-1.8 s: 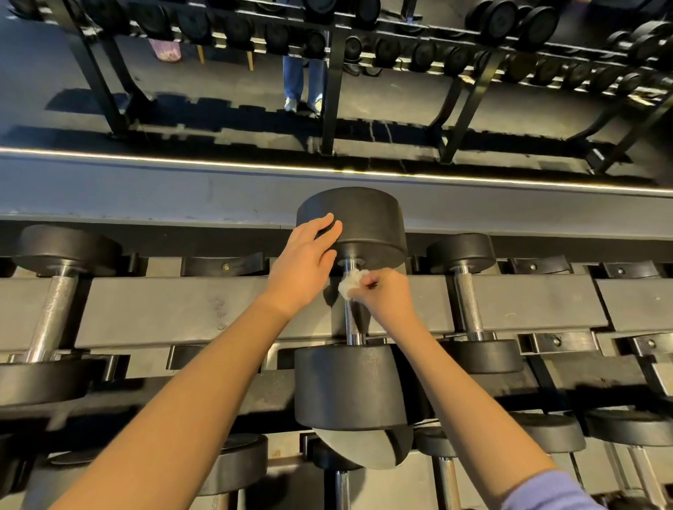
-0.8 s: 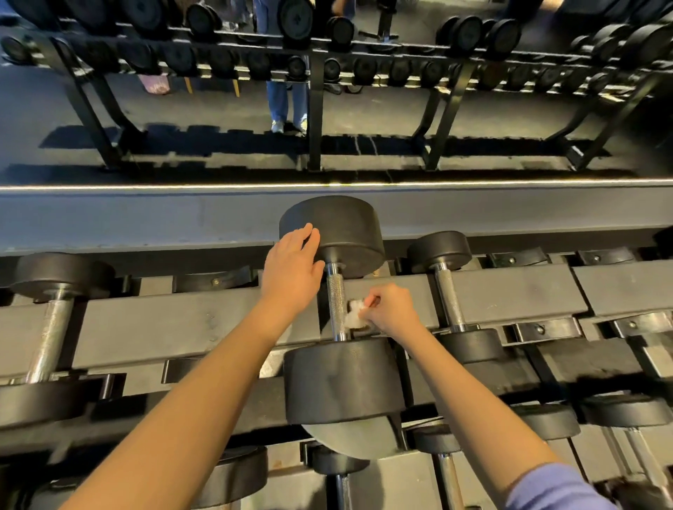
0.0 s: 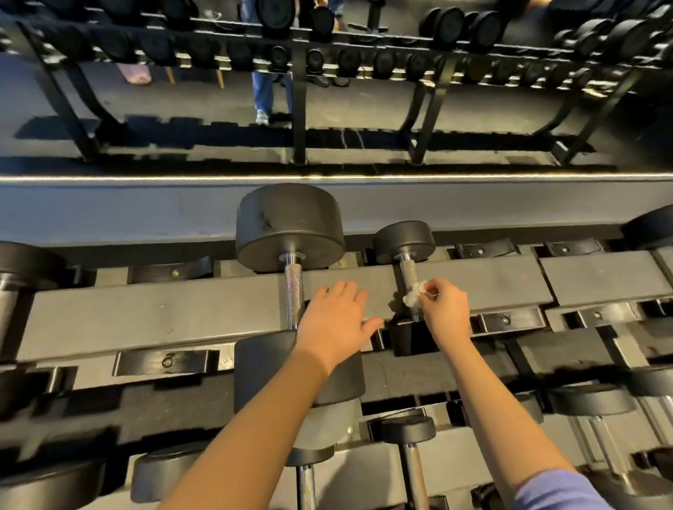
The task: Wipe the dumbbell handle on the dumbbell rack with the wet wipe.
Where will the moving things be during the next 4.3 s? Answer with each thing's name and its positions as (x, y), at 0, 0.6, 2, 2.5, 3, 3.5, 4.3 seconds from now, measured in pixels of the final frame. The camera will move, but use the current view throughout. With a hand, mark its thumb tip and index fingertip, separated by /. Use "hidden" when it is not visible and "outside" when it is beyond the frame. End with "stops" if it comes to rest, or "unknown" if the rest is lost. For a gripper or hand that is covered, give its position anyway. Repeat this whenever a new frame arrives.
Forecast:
crumpled white wet wipe: (415, 294) (410, 301) (410, 285) (410, 282) (408, 287) (412, 297) (410, 287)
left hand: (378, 313)/(362, 289) (376, 311)/(354, 294) (380, 306)/(359, 284) (378, 306)/(356, 288) (375, 306)/(353, 289) (372, 306)/(350, 296) (372, 309)/(348, 302)
right hand: (421, 295)/(423, 292) (420, 296)/(420, 294) (416, 285)/(414, 284) (416, 279)/(416, 282) (417, 286)/(415, 289) (419, 297)/(421, 300) (417, 291)/(418, 294)

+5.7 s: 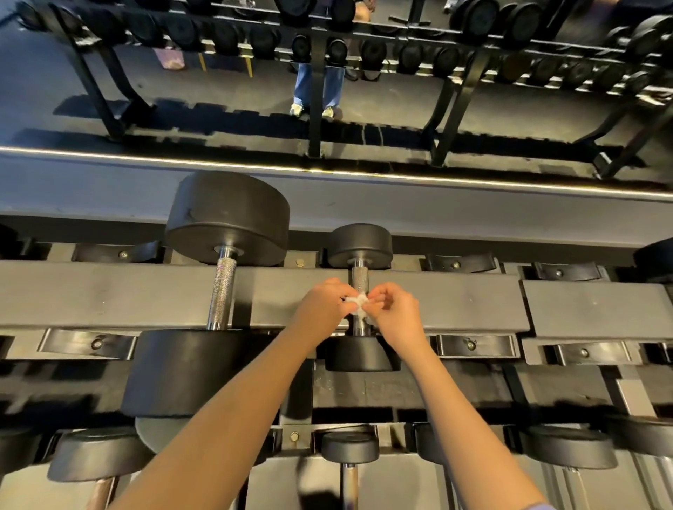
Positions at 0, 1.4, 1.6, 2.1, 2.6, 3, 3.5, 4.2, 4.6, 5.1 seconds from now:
crumpled white wet wipe: (359, 304) (354, 286) (355, 277) (353, 272) (354, 273) (355, 270) (357, 285) (355, 323) (338, 329) (329, 469)
left hand: (355, 302)/(359, 292) (349, 285)/(353, 293) (352, 267)/(359, 274) (352, 277)/(356, 275) (352, 267)/(354, 285) (349, 264)/(354, 272) (351, 280)/(352, 297) (350, 322)/(346, 332) (328, 323)/(329, 327) (325, 466)/(325, 475)
right hand: (365, 306)/(367, 301) (377, 310)/(374, 301) (377, 310)/(375, 301) (378, 311)/(372, 305) (378, 311)/(371, 306) (377, 310)/(370, 306) (378, 311)/(372, 306) (380, 310)/(371, 312) (376, 335)/(377, 326) (372, 499)/(377, 478)

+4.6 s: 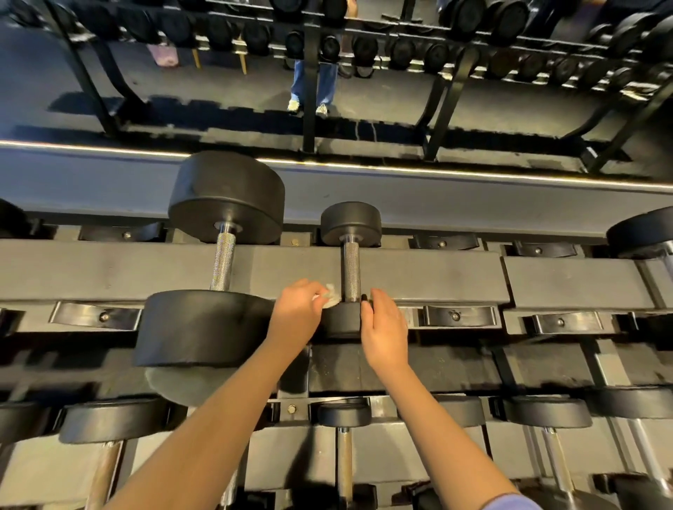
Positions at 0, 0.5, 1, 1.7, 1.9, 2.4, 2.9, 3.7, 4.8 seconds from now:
crumpled white wet wipe: (330, 297) (324, 426) (334, 460) (342, 445) (343, 439) (340, 456) (341, 477) (350, 464) (349, 440)
left hand: (321, 291)/(322, 296) (319, 423)/(320, 432) (327, 452)/(329, 443) (336, 445)/(338, 438) (339, 438)/(340, 439) (341, 454)/(341, 469) (341, 475)/(340, 482) (342, 460)/(347, 449) (333, 431)/(335, 406)
right hand: (366, 301)/(368, 296) (363, 450)/(368, 434) (355, 494)/(360, 484) (355, 494)/(353, 475) (356, 493)/(354, 473) (356, 494)/(354, 472) (357, 495)/(355, 473) (352, 467)/(351, 459) (348, 438)/(353, 427)

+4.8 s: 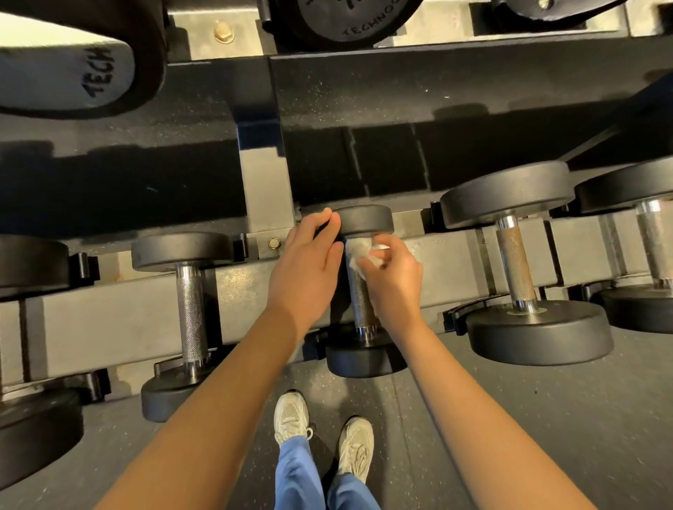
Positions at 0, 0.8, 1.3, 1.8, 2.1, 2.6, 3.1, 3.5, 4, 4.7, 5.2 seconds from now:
crumpled white wet wipe: (363, 257) (369, 305) (520, 255) (510, 235) (513, 247) (513, 251) (513, 270) (518, 286) (521, 262) (517, 241) (521, 271)
left hand: (336, 238)/(335, 205) (350, 242)/(343, 214) (482, 213)/(490, 172) (508, 221)/(509, 178) (506, 219)/(503, 177) (509, 219)/(507, 178) (516, 217)/(512, 176) (518, 218)/(513, 175) (515, 219)/(512, 175) stops
right hand: (362, 254)/(366, 238) (386, 311)/(379, 305) (529, 261)/(529, 255) (522, 231)/(519, 233) (520, 249)/(523, 254) (519, 255)/(524, 258) (519, 278)/(522, 271) (524, 286)/(528, 288) (523, 254)/(522, 261) (522, 238)/(526, 245) (526, 273)/(531, 273)

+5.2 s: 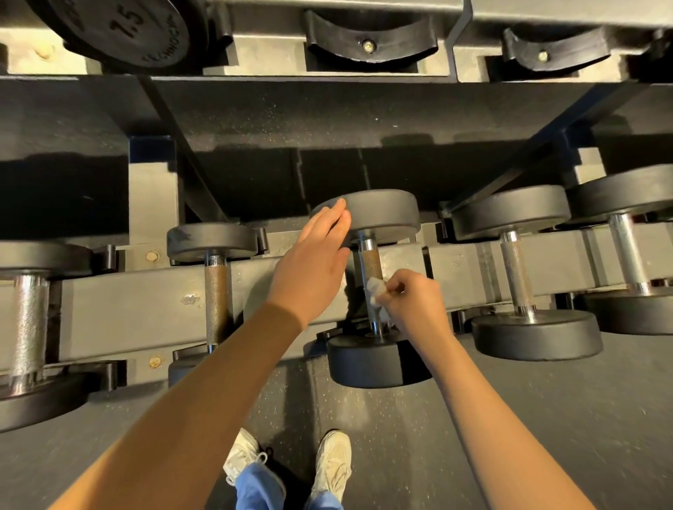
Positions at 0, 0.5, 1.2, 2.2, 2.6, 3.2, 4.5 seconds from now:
crumpled white wet wipe: (376, 293) (377, 289) (380, 281) (367, 279) (365, 266) (363, 254) (374, 274)
left hand: (345, 242)/(347, 200) (374, 302)/(375, 277) (375, 284)/(368, 278) (372, 282)/(366, 298) (367, 274)/(361, 293) (365, 259)/(370, 263) (378, 278)/(366, 240)
right hand: (384, 296)/(383, 296) (382, 297)/(383, 281) (400, 297)/(397, 280) (404, 297)/(396, 291) stops

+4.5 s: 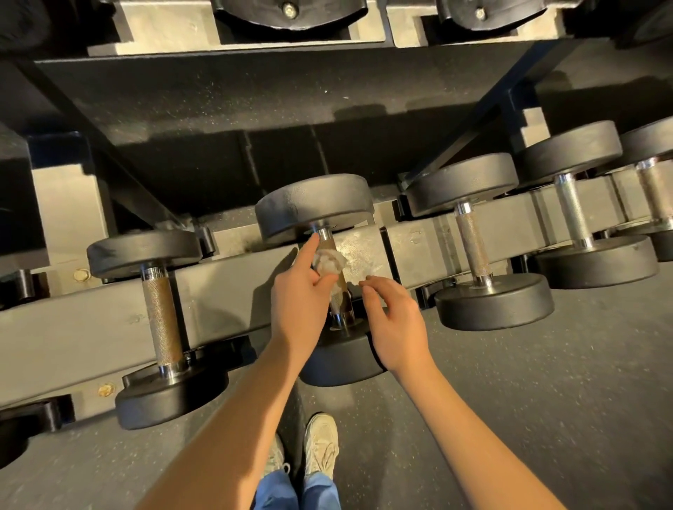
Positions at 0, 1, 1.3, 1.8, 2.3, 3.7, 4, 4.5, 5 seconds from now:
crumpled white wet wipe: (329, 265) (331, 287) (341, 286) (340, 275) (329, 243) (484, 235) (474, 220) (475, 222) (479, 232)
left hand: (333, 269)/(316, 230) (332, 283)/(329, 295) (342, 285)/(340, 289) (310, 230)/(298, 192) (302, 230)/(296, 196) (435, 214)/(439, 180) (459, 203)/(459, 166) stops
right hand: (365, 286)/(357, 279) (364, 287)/(352, 289) (355, 288)/(346, 278) (346, 268)/(348, 272) (336, 232)/(330, 235) (490, 235)/(486, 234) (478, 223)/(475, 227) (479, 220)/(477, 229) (477, 232)/(480, 229)

